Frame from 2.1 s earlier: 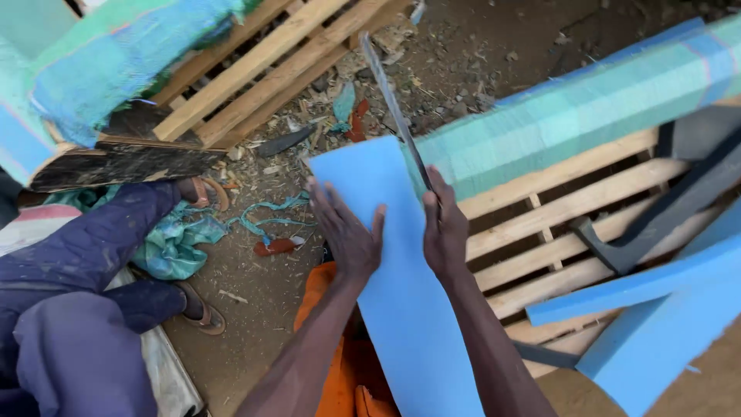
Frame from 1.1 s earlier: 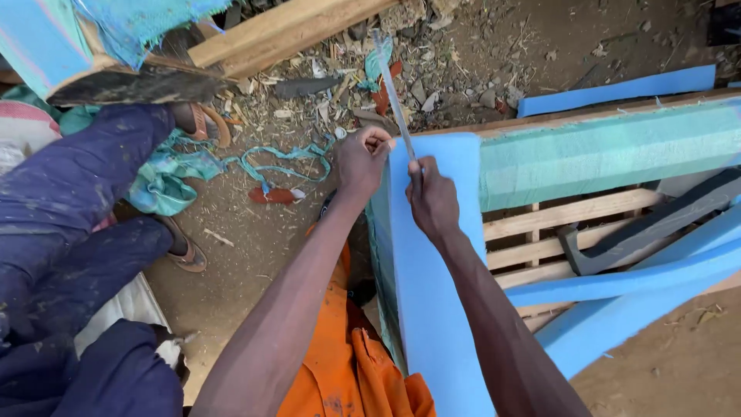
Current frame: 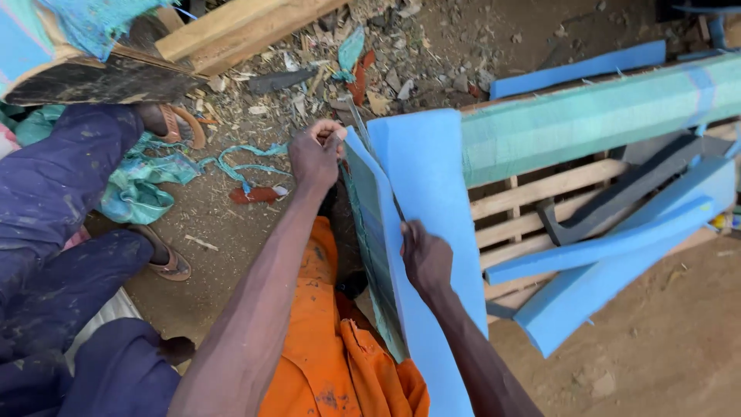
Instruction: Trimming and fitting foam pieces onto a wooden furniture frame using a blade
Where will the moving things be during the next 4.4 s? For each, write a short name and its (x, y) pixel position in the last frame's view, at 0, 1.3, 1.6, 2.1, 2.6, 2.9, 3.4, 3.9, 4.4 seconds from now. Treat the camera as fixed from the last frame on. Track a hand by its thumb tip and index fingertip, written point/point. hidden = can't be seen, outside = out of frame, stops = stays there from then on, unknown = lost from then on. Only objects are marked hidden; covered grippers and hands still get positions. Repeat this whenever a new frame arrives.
long thin metal blade: (376, 164) (413, 292) (428, 355) (437, 395) (445, 415) (441, 416) outside outside outside
long thin blue foam strip: (366, 160) (395, 266) (387, 268) (374, 296) (363, 322) (380, 353) (382, 415) outside outside
left hand: (339, 131)/(343, 134) (401, 288)/(398, 292) (388, 283)/(387, 280) (363, 287)/(362, 289) (335, 299)/(333, 300) (421, 396)/(413, 392) outside outside outside
right hand: (407, 239)/(409, 252) (424, 319)/(429, 330) (437, 384)/(442, 393) outside outside outside outside outside outside

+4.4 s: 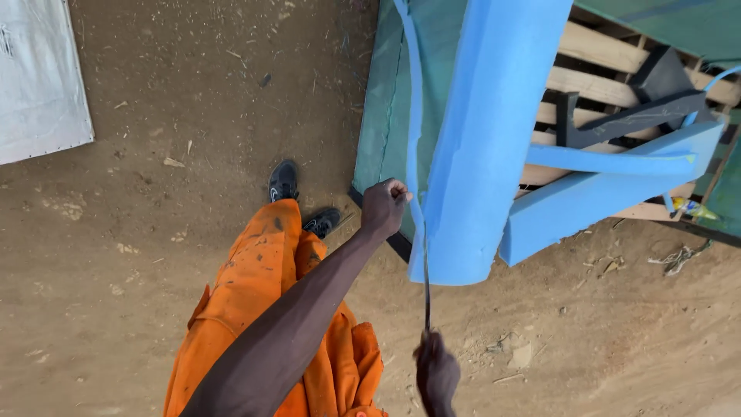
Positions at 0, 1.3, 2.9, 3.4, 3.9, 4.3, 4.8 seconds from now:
long thin metal blade: (426, 290) (424, 214) hidden hidden (613, 125) outside outside
long thin blue foam strip: (416, 110) (342, 185) outside outside outside stops
left hand: (414, 193)/(410, 197) (412, 242)/(413, 244) (533, 67)/(529, 68) outside outside outside outside
right hand: (429, 325)/(423, 339) (424, 281)/(419, 295) unknown

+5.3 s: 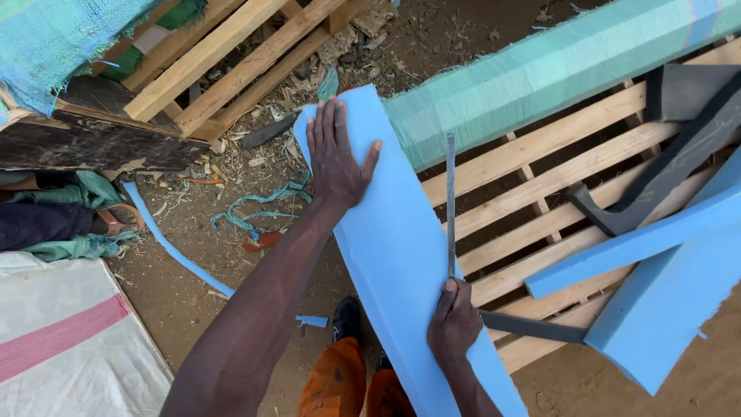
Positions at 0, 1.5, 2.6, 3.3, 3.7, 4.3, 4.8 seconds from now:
long thin metal blade: (450, 206) outside outside outside outside outside outside
left hand: (379, 142)/(342, 103) outside/(538, 400) outside outside outside outside outside
right hand: (453, 288)/(448, 291) outside outside outside outside outside outside

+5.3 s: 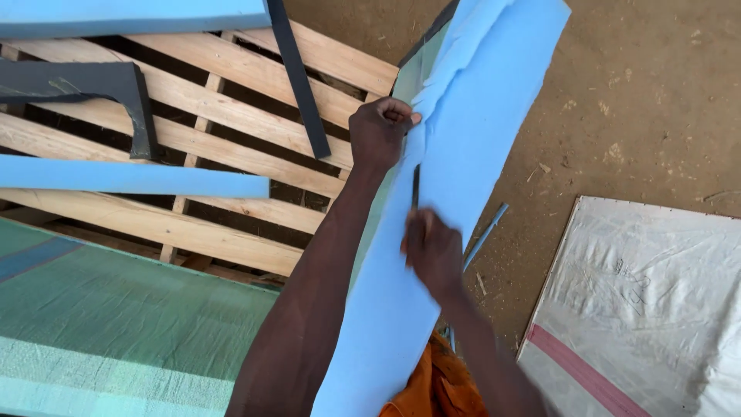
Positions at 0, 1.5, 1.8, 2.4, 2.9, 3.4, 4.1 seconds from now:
long thin metal blade: (416, 183) (431, 145) (425, 177) (414, 162) (393, 271) (386, 309) (369, 305)
short blue foam strip: (449, 64) (471, 352) stops
ragged blue foam strip: hidden hidden hidden (414, 164) (392, 185) (391, 210) (385, 240)
left hand: (417, 113)/(411, 111) (410, 153)/(411, 155) (408, 152)/(411, 153) (402, 176)/(395, 183) (375, 207)/(371, 210) (335, 280)/(337, 278) (334, 314)/(333, 311)
right hand: (413, 220)/(406, 237) (424, 218)/(416, 237) (420, 246)/(409, 267) (407, 243)/(401, 267) (389, 320)/(383, 341) (389, 355)/(380, 378) (370, 337)/(369, 360)

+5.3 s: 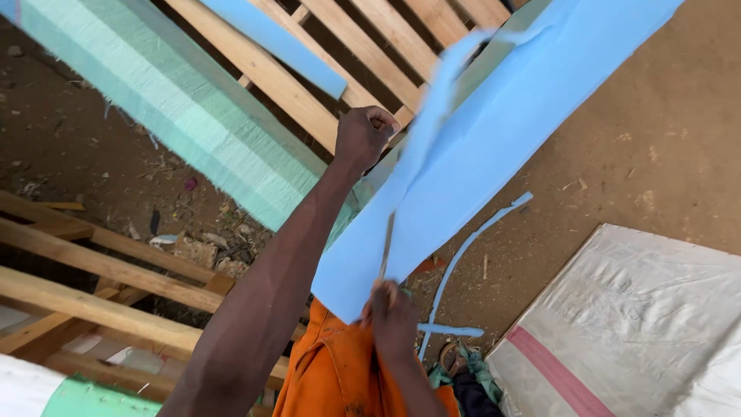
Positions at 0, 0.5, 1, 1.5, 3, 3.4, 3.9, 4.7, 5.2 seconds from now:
long thin metal blade: (388, 241) (377, 219) (369, 230) (329, 292) (427, 279) (466, 205) (466, 205) (469, 199) (729, 14)
ragged blue foam strip: (438, 98) (455, 136) (457, 142) (446, 150) (336, 253) stops
left hand: (385, 134)/(394, 138) (356, 215)/(357, 210) (359, 213)/(359, 214) (363, 206)/(360, 209) (228, 147)/(221, 100) (461, 161)/(441, 139) (466, 162)/(444, 140) (461, 168)/(434, 138) (498, 86)/(462, 53)
right hand: (378, 281)/(367, 303) (363, 262)/(352, 282) (347, 266)/(339, 287) (294, 323)/(286, 343) (467, 363)/(450, 383) (630, 121)/(606, 124) (469, 146)/(458, 127) (498, 201)/(505, 223) (711, 85)/(678, 104)

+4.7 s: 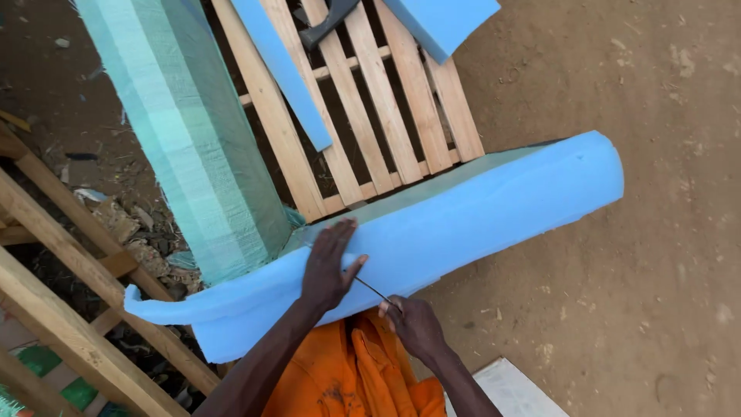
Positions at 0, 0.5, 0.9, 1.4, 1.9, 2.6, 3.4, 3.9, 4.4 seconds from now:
long thin metal blade: (368, 286) (592, 235) (589, 174) (601, 131) (592, 135) (563, 149) (529, 178) (495, 207) (480, 225)
narrow blue foam sliver: hidden hidden hidden hidden (573, 160) (565, 137) (545, 135) (527, 131) (511, 128)
left hand: (366, 258)/(355, 224) (416, 208)/(398, 171) (502, 213)/(480, 173) (571, 141)/(573, 139) (565, 156)/(568, 156) (576, 114)/(558, 136) (569, 95)/(550, 112) (558, 77)/(543, 90) (535, 65)/(525, 73)
right hand: (382, 300)/(383, 321) (561, 281)/(537, 284) (580, 200)/(555, 208) (583, 150)/(564, 161) (575, 155)/(558, 163) (547, 167)/(529, 175) (525, 180)/(508, 193) (491, 222)/(476, 223) (478, 236)/(463, 255)

